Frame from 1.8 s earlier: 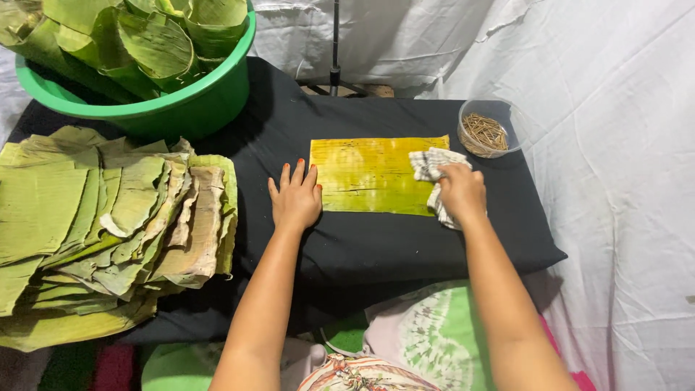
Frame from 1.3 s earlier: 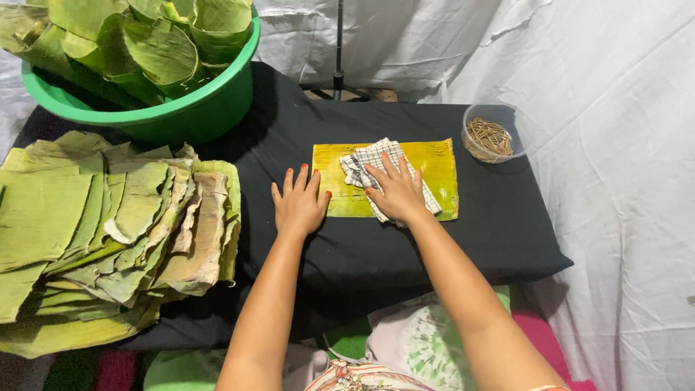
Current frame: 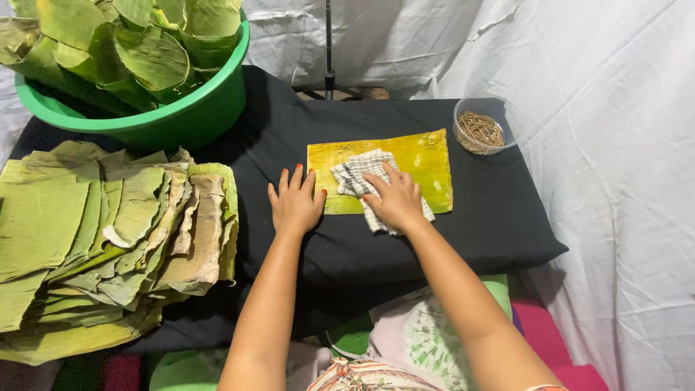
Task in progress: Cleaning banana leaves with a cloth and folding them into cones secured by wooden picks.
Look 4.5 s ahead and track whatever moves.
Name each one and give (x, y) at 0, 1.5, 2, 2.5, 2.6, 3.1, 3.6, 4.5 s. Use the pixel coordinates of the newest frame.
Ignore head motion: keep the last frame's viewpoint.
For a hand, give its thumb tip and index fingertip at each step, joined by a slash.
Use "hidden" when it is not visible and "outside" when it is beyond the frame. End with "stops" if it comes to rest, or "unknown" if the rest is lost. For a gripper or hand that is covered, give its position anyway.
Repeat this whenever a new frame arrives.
checkered cloth: (371, 182) (501, 198) stops
yellow banana leaf: (384, 174) (380, 178) (380, 177) (381, 173) (381, 173) (382, 182) (374, 186) (359, 179)
left hand: (322, 190)/(309, 171) (319, 225)/(318, 197) (312, 220)/(315, 198) (313, 212)/(313, 200) (308, 207)/(311, 199) (286, 181)/(290, 174) (289, 153)/(288, 153) (289, 164)/(285, 162)
right hand: (365, 197)/(364, 176) (457, 196)/(457, 188) (461, 202)/(451, 193) (455, 198)/(455, 194) (456, 198)/(456, 193) (473, 170)/(473, 166) (441, 139)/(442, 139) (428, 170)/(422, 160)

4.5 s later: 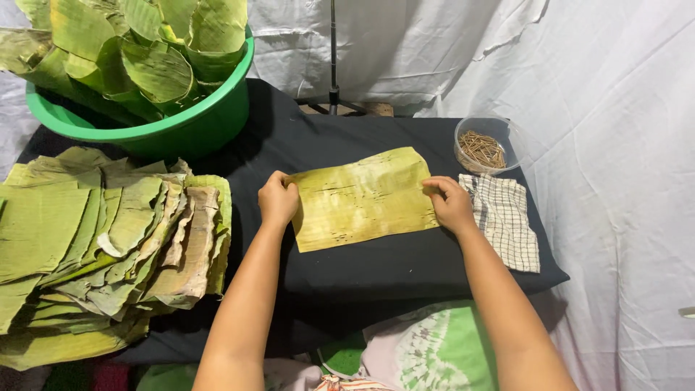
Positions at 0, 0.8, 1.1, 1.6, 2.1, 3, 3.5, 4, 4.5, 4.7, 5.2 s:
yellow banana leaf: (362, 200) (367, 204) (368, 206) (366, 210) (356, 215) (383, 169) (388, 178) (400, 185) (385, 199) (381, 207) (387, 196)
left hand: (292, 182)/(288, 180) (344, 177)/(346, 158) (350, 174)/(355, 167) (349, 174)/(355, 167) (292, 234)/(322, 210) (368, 148)/(355, 116) (386, 209)/(396, 161) (376, 202)/(378, 179) (375, 196)/(378, 202) (368, 195)/(375, 212) (384, 211)/(390, 208)
right hand: (431, 193)/(425, 183) (440, 197)/(424, 183) (439, 196)/(428, 179) (472, 163)/(437, 158) (414, 190)/(407, 184) (413, 196)/(411, 195) (409, 200)/(417, 195) (423, 200)/(432, 197) (422, 200)/(428, 201) (422, 201)/(425, 204) (420, 196)/(422, 197)

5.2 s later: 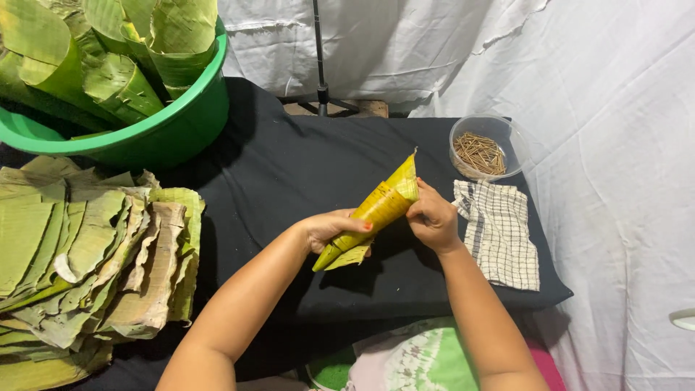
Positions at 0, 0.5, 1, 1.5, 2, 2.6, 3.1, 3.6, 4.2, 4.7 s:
yellow banana leaf: (375, 210) (358, 161) (358, 160) (362, 162) (358, 189) (367, 206) (371, 213) (370, 215) (358, 206) (386, 183)
left hand: (370, 227)/(379, 221) (381, 190)/(379, 182) (378, 190)/(384, 172) (337, 168)/(341, 162) (358, 203)/(353, 195) (361, 196)/(368, 195) (371, 213)/(378, 206) (371, 204)/(386, 201) (374, 198)/(378, 194) (404, 174)/(402, 171)
right hand: (410, 210)/(412, 212) (403, 203)/(407, 189) (393, 206)/(400, 186) (397, 206)/(406, 185) (390, 217)/(393, 194) (401, 201)/(399, 194) (402, 197)/(400, 191) (400, 200)/(395, 195) (394, 202)/(390, 195) (423, 191)/(419, 183)

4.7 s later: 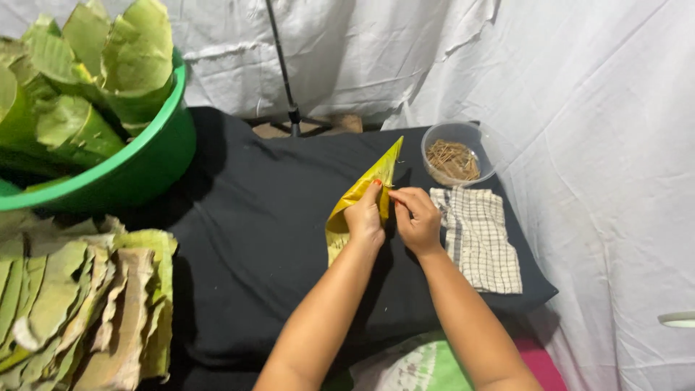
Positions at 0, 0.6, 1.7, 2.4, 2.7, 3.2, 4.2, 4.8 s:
yellow banana leaf: (362, 193) (383, 178) (387, 180) (372, 177) (372, 177) (372, 182) (378, 175) (399, 168)
wooden pick: hidden hidden (473, 141) (401, 158) (400, 159) (403, 167) (403, 165) (420, 166)
left hand: (379, 182)/(378, 179) (400, 167)/(397, 164) (404, 169)/(402, 167) (391, 165)/(389, 162) (391, 164)/(390, 161) (397, 165)/(398, 165) (390, 166)/(394, 161) (407, 167)/(410, 161)
right hand: (398, 199)/(393, 191) (441, 177)/(438, 171) (481, 149)/(473, 137) (413, 166)/(405, 158) (414, 169)/(405, 159) (412, 171)/(407, 164) (410, 167)/(408, 160) (431, 150)/(442, 126)

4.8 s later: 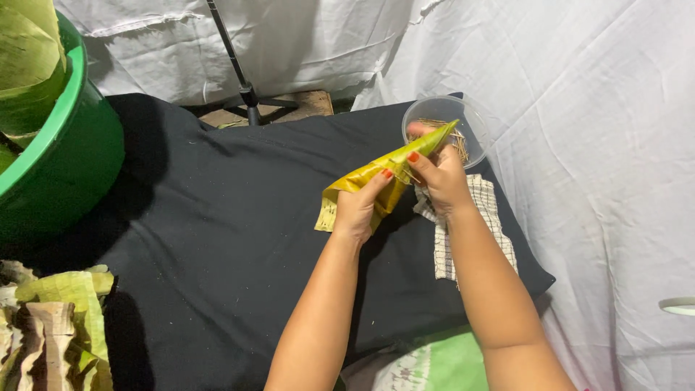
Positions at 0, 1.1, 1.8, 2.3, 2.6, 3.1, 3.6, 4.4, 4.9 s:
yellow banana leaf: (375, 176) (352, 119) (407, 139) (341, 132) (147, 93) outside outside outside outside
wooden pick: (400, 172) (372, 142) (400, 173) (345, 166) (201, 146) outside hidden hidden hidden
left hand: (384, 174)/(388, 165) (372, 170)/(375, 154) (394, 182)/(394, 168) (326, 183)/(345, 189) (192, 159)/(230, 151) outside outside outside outside
right hand: (412, 154)/(424, 122) (405, 158)/(416, 143) (436, 141)/(390, 129) (382, 118)/(336, 98) (211, 69)/(156, 42) outside outside (35, 135)/(34, 128) (36, 133)/(43, 127)

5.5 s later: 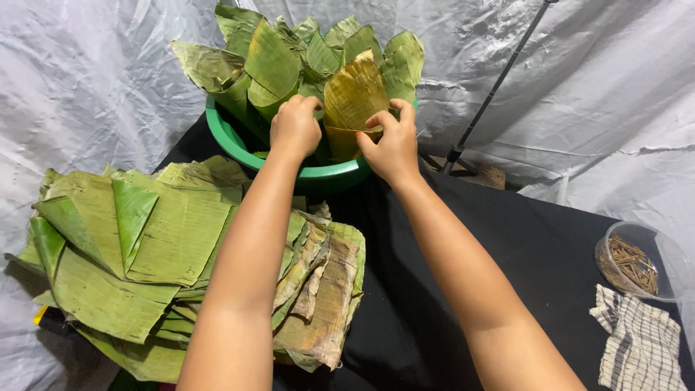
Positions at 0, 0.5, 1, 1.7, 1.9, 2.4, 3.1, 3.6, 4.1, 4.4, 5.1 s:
yellow banana leaf: (354, 109) (340, 116) stops
green banana leaf sheet: (174, 234) (174, 234) (174, 234) (159, 233) (173, 234) (240, 259) (271, 278) (421, 280) (519, 304) (517, 311) (525, 329)
left hand: (310, 116)/(318, 108) (295, 116)/(302, 97) (142, 222)/(143, 209) (166, 245)/(146, 245) (173, 247)/(165, 248) (212, 258)/(174, 226) (215, 255)/(207, 247) (334, 277)/(338, 244) (436, 302)/(443, 273) (439, 308)/(445, 287) (445, 317)/(455, 303)
right hand: (362, 133)/(372, 125) (391, 134)/(402, 113) (286, 218)/(282, 194) (213, 261)/(204, 247) (229, 246)/(221, 242) (302, 279)/(289, 271) (341, 280)/(346, 247) (485, 299)/(478, 285) (580, 341)/(576, 324) (576, 344)/(574, 329) (630, 360)/(643, 358)

